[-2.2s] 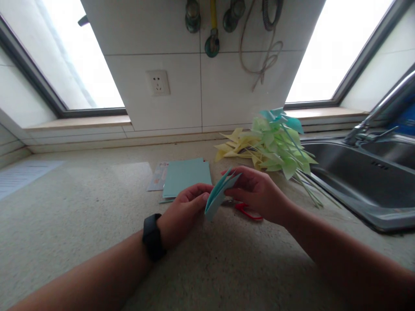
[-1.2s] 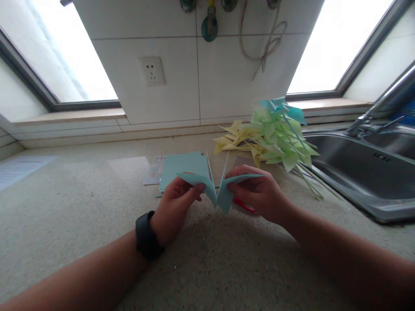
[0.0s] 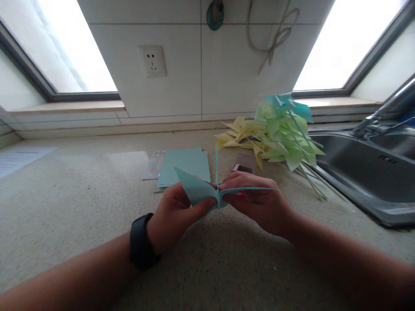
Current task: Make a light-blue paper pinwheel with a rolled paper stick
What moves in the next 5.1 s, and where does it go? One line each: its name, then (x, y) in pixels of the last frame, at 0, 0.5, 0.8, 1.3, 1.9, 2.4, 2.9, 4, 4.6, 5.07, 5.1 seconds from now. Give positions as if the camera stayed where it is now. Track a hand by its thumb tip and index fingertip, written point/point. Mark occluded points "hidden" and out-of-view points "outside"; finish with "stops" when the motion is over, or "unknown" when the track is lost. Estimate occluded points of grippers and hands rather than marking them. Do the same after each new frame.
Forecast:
light-blue creased paper square: (216, 191) (215, 191) (216, 193) (218, 193) (218, 196) (218, 196) (221, 200) (221, 204) (221, 204) (214, 195) (214, 196)
left hand: (217, 200)/(217, 196) (218, 200)/(217, 193) (217, 201)/(216, 195) (221, 221)/(213, 180) (220, 222)/(216, 192) (220, 208)/(220, 211) (219, 210)/(223, 202) (219, 213)/(219, 210) (220, 214)/(220, 210) (206, 184)/(204, 182) (205, 183)/(203, 181)
right hand: (225, 200)/(219, 192) (225, 199)/(221, 197) (225, 203)/(222, 200) (226, 199)/(224, 196) (226, 211)/(226, 205) (225, 207)/(225, 205) (225, 208)/(225, 206) (225, 211)/(224, 207) (225, 213)/(223, 209) (227, 189)/(227, 183) (228, 188)/(228, 181)

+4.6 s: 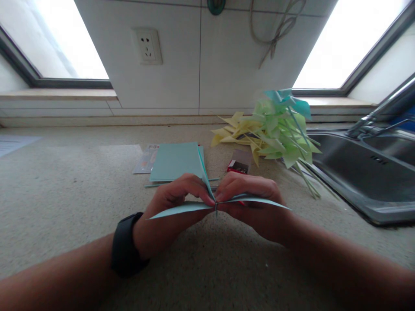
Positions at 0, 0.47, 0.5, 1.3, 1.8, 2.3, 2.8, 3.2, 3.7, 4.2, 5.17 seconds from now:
light-blue creased paper square: (215, 200) (208, 191) (208, 192) (200, 272) outside hidden hidden outside outside outside outside
left hand: (213, 211)/(213, 207) (200, 180)/(198, 177) (199, 178)/(197, 176) (190, 266)/(174, 222) unknown
right hand: (219, 210)/(217, 206) (222, 185)/(222, 179) (223, 183)/(224, 176) (261, 237)/(246, 189) outside unknown

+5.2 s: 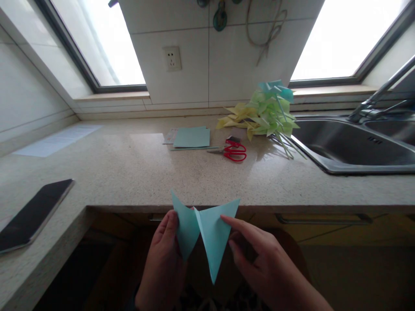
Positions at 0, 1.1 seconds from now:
light-blue creased paper square: (204, 228) (208, 199)
left hand: (182, 210)/(189, 211) (184, 173)/(184, 185)
right hand: (233, 242)/(220, 221) (237, 196)/(239, 212)

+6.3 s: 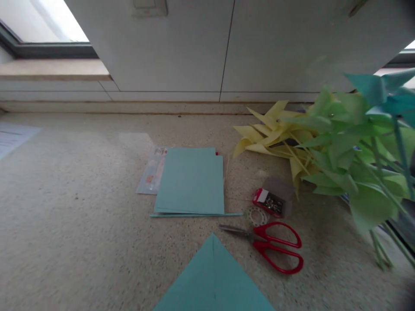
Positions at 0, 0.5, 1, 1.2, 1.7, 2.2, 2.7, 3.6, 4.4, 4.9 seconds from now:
light-blue creased paper square: (214, 285) (214, 285) (214, 285) (214, 285) (214, 285) (214, 285) (207, 290) (208, 290) outside outside
red-handled scissors: (265, 242) (265, 242) (265, 242) (262, 240) (264, 237) (269, 233) (277, 231) outside outside outside

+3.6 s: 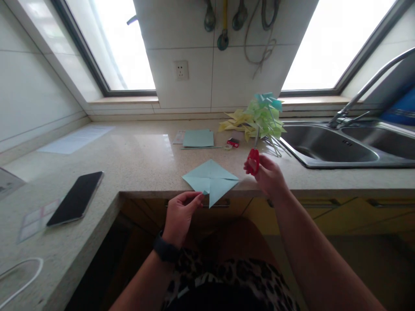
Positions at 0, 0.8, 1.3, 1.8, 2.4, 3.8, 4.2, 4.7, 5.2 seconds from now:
red-handled scissors: (254, 158) (223, 199) (226, 195) (229, 193) (231, 192) (236, 206) (236, 223) (233, 221) (232, 221)
left hand: (200, 194)/(200, 192) (210, 208)/(206, 211) (210, 204)/(208, 208) (213, 201)/(215, 204) (214, 194)/(216, 200) (210, 189)/(211, 198) stops
right hand: (248, 158)/(245, 157) (208, 204)/(217, 205) (209, 202)/(217, 200) (212, 198)/(219, 197) (213, 197)/(220, 195) (223, 209)/(232, 215) (229, 225)/(237, 234) (224, 221)/(236, 230) (223, 221)/(237, 231)

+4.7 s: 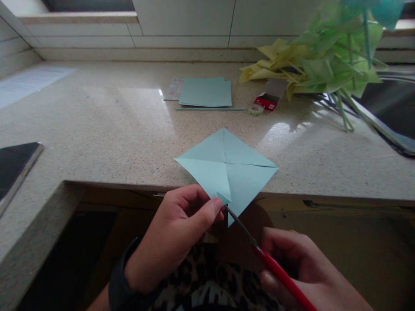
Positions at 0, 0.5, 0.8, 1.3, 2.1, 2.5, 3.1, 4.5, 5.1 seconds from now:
light-blue creased paper square: (226, 165) (225, 166) (225, 167) (224, 166) (216, 165) (214, 164) (213, 163) (211, 165) (209, 168)
red-handled scissors: (263, 254) (261, 252) (261, 252) (262, 252) (259, 254) (256, 250) (254, 249) (273, 230) (284, 225)
left hand: (223, 198)/(223, 213) (223, 199)/(223, 214) (222, 199)/(225, 211) (223, 200)/(224, 213) (223, 195)/(222, 213) (224, 195)/(222, 214) (221, 193)/(221, 211) (226, 208)/(223, 211) (214, 217)/(217, 213)
right hand: (253, 269)/(272, 277) (250, 267)/(272, 278) (254, 267)/(267, 278) (254, 272)/(272, 279) (244, 271)/(256, 278) (241, 273)/(256, 279) (236, 266)/(260, 278) (249, 237)/(266, 250) (267, 225)/(276, 246)

